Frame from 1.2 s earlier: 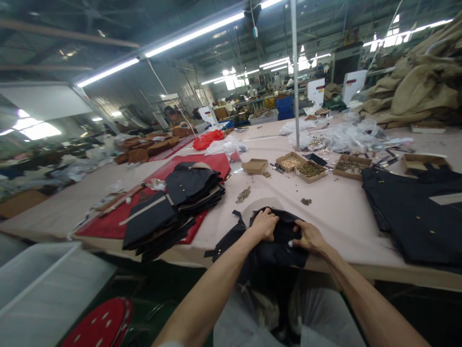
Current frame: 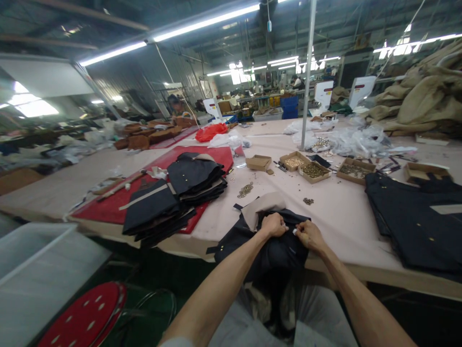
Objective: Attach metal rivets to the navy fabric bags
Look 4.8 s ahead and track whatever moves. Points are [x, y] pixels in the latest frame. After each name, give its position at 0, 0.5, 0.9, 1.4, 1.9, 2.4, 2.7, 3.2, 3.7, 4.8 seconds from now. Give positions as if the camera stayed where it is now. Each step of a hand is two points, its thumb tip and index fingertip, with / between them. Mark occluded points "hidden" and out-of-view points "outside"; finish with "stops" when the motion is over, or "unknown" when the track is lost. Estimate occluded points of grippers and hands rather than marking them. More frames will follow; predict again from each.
right hand: [298, 232]/[298, 236] [297, 231]/[298, 234] [296, 231]/[297, 233] [313, 200]/[311, 199] [312, 201]/[312, 201] [295, 230]/[294, 230] [294, 231]/[291, 231] [292, 233]/[290, 234] [292, 231]/[293, 229] [308, 230]/[307, 230]

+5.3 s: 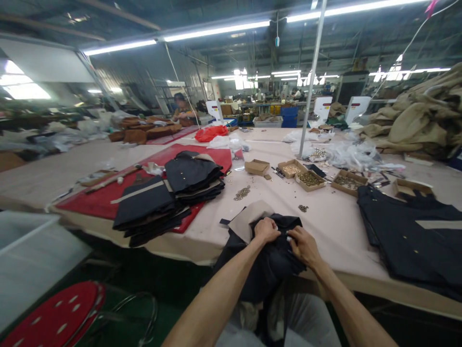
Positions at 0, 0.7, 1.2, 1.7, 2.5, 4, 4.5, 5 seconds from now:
navy fabric bag with beige flap: [260, 254] [261, 251] [258, 250] [251, 243] [256, 248] [260, 250] stops
left hand: [280, 234]/[276, 230] [276, 232]/[276, 228] [271, 233]/[273, 230] [268, 235]/[271, 232] [269, 231]/[274, 228] [278, 235]/[276, 234] stops
right hand: [295, 238]/[289, 233] [292, 238]/[287, 229] [270, 201]/[270, 201] [246, 193]/[245, 193] [269, 205]/[269, 203] [282, 234]/[278, 236] [283, 233]/[279, 230] [281, 232]/[279, 230]

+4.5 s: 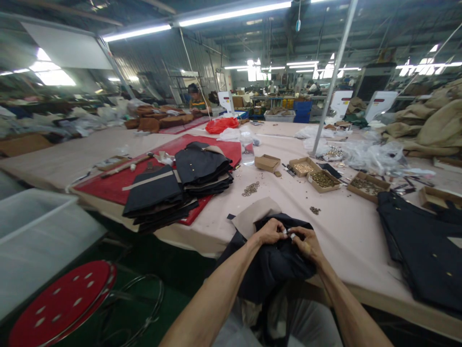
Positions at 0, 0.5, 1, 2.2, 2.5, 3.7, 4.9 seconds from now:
left hand: [287, 238]/[285, 236] [287, 238]/[286, 235] [285, 238]/[286, 235] [284, 232]/[284, 231] [285, 233]/[286, 231] [283, 228]/[282, 227] [285, 232]/[286, 231]

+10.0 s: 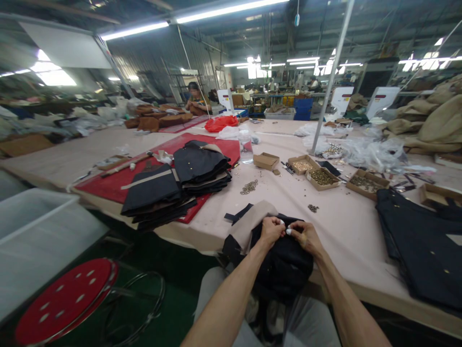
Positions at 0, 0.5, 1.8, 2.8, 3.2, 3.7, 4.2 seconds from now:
left hand: [285, 228]/[285, 226] [282, 226]/[281, 224] [280, 230]/[278, 227] [279, 227]/[277, 227] [279, 226]/[278, 227] [278, 228]/[279, 230] [279, 233]/[279, 234]
right hand: [290, 231]/[289, 230] [290, 233]/[289, 227] [288, 231]/[286, 229] [301, 225]/[296, 222] [321, 207]/[319, 205] [319, 210]/[321, 211] [309, 212]/[311, 211]

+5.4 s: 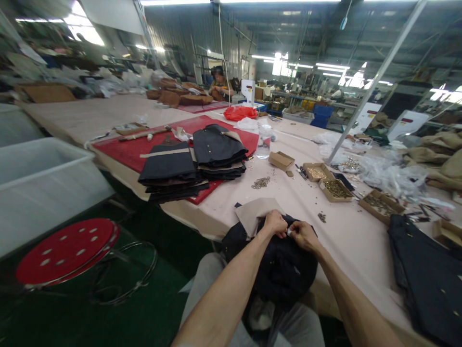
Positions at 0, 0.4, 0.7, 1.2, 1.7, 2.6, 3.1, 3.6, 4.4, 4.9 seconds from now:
navy fabric bag with beige flap: [271, 252] [272, 253] [272, 251] [273, 249] [271, 250] [283, 251] [278, 256] [277, 268] [266, 263] [256, 270]
left hand: [287, 231]/[288, 232] [286, 230]/[288, 232] [285, 227]/[286, 230] [283, 225]/[284, 226] [283, 228]/[285, 227] [265, 262]/[261, 243] [266, 278]/[251, 277] [231, 278]/[230, 284] [211, 236]/[206, 247] [190, 247]/[185, 259]
right hand: [294, 234]/[291, 233] [294, 231]/[292, 231] [293, 231]/[293, 230] [291, 230]/[294, 226] [297, 242]/[291, 239] [316, 247]/[309, 234] [316, 247]/[310, 238] [318, 237]/[312, 225] [315, 230]/[307, 221] [305, 236]/[298, 225]

